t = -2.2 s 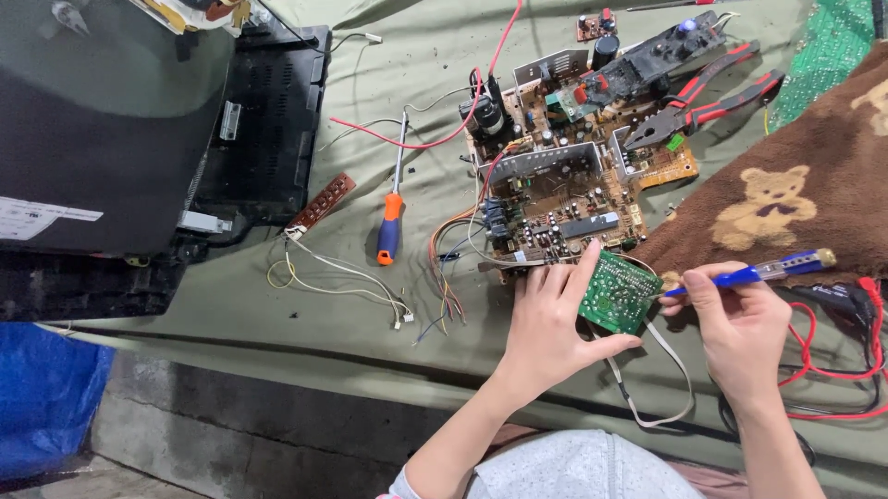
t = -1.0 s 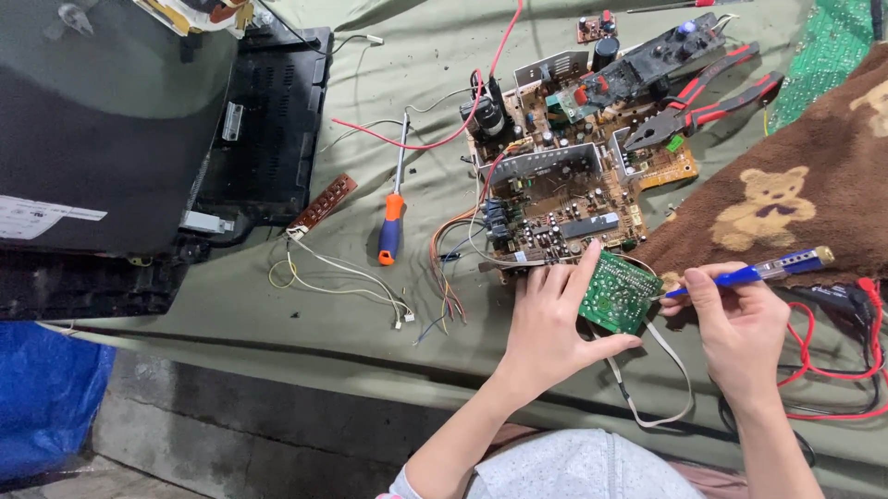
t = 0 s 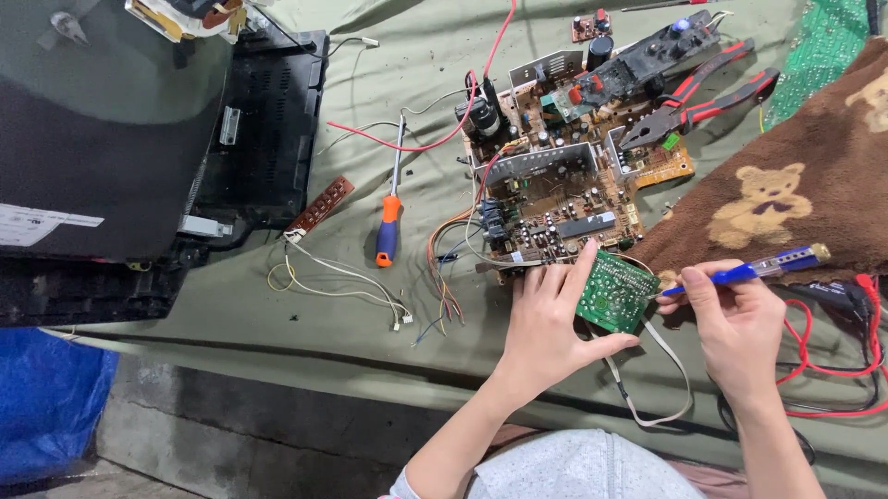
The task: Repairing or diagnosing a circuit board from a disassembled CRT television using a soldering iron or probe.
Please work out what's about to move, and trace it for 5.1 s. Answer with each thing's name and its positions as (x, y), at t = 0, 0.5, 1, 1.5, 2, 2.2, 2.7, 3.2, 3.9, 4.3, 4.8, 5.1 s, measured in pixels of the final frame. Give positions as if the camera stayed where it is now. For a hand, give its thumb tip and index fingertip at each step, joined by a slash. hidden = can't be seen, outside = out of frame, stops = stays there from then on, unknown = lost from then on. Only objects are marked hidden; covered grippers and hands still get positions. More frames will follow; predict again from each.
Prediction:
blue tester screwdriver: (738, 272) (738, 273) (734, 272) (737, 273) (740, 275) (736, 275) (739, 277) (736, 282) (729, 281) (728, 282) (739, 313) (723, 356)
right hand: (689, 269)/(685, 279) (687, 271)/(684, 281) (685, 272)/(682, 281) (688, 270)/(683, 282) (689, 268)/(684, 283) (684, 271)/(678, 282) (683, 270)/(680, 285) (682, 274)/(676, 288) (675, 277)/(670, 286) (672, 279)/(666, 290) (683, 299)/(679, 303) (664, 319)/(674, 330)

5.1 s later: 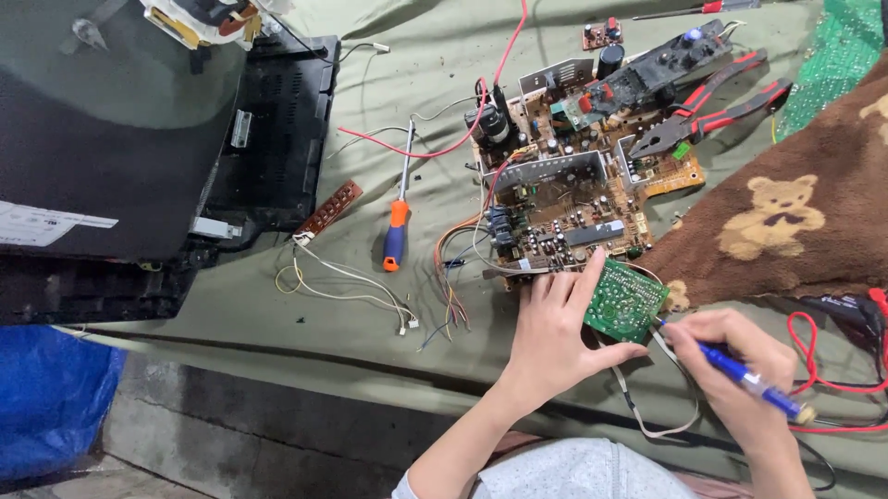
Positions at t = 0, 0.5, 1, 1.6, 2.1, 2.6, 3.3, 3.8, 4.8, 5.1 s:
blue tester screwdriver: (733, 369) (717, 380) (708, 380) (711, 380) (712, 380) (719, 377) (719, 375) (721, 373) (737, 361) (776, 367)
right hand: (673, 330)/(683, 341) (665, 335)/(676, 346) (658, 334)/(669, 346) (660, 335)/(674, 350) (661, 334)/(675, 350) (665, 332)/(676, 343) (666, 332)/(674, 340) (666, 329)/(677, 340) (671, 325)/(682, 347) (711, 320)/(719, 345)

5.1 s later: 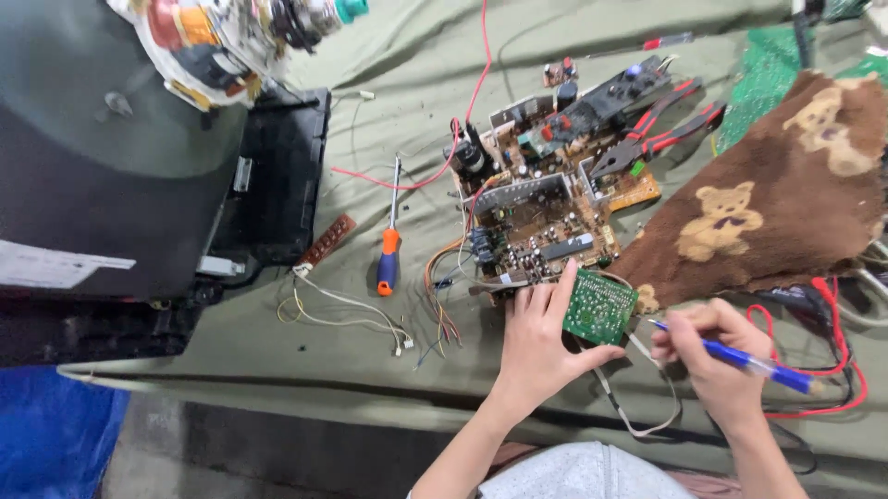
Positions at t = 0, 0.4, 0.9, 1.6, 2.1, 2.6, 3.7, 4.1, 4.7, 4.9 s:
blue tester screwdriver: (730, 355) (716, 348) (786, 326) (689, 331) (665, 325) (726, 313) (773, 351) (678, 350) (654, 361) (651, 361)
brown teddy bear cloth: (766, 201) (766, 201) (796, 187) (772, 206) (758, 213) (771, 204) (738, 228) stops
left hand: (623, 352)/(572, 261) (624, 364)/(570, 268) (625, 361)/(566, 266) (625, 365)/(564, 269) (618, 355)/(561, 267) (623, 364)/(558, 277) (621, 357)/(552, 275) stops
right hand: (672, 317)/(681, 339) (679, 313)/(674, 289) (769, 274)/(777, 290) (663, 299)/(682, 311) (654, 301)/(664, 311) (702, 270)/(718, 285) (745, 305)/(731, 297) (631, 324)/(650, 335) (615, 333)/(629, 344) (616, 332)/(628, 342)

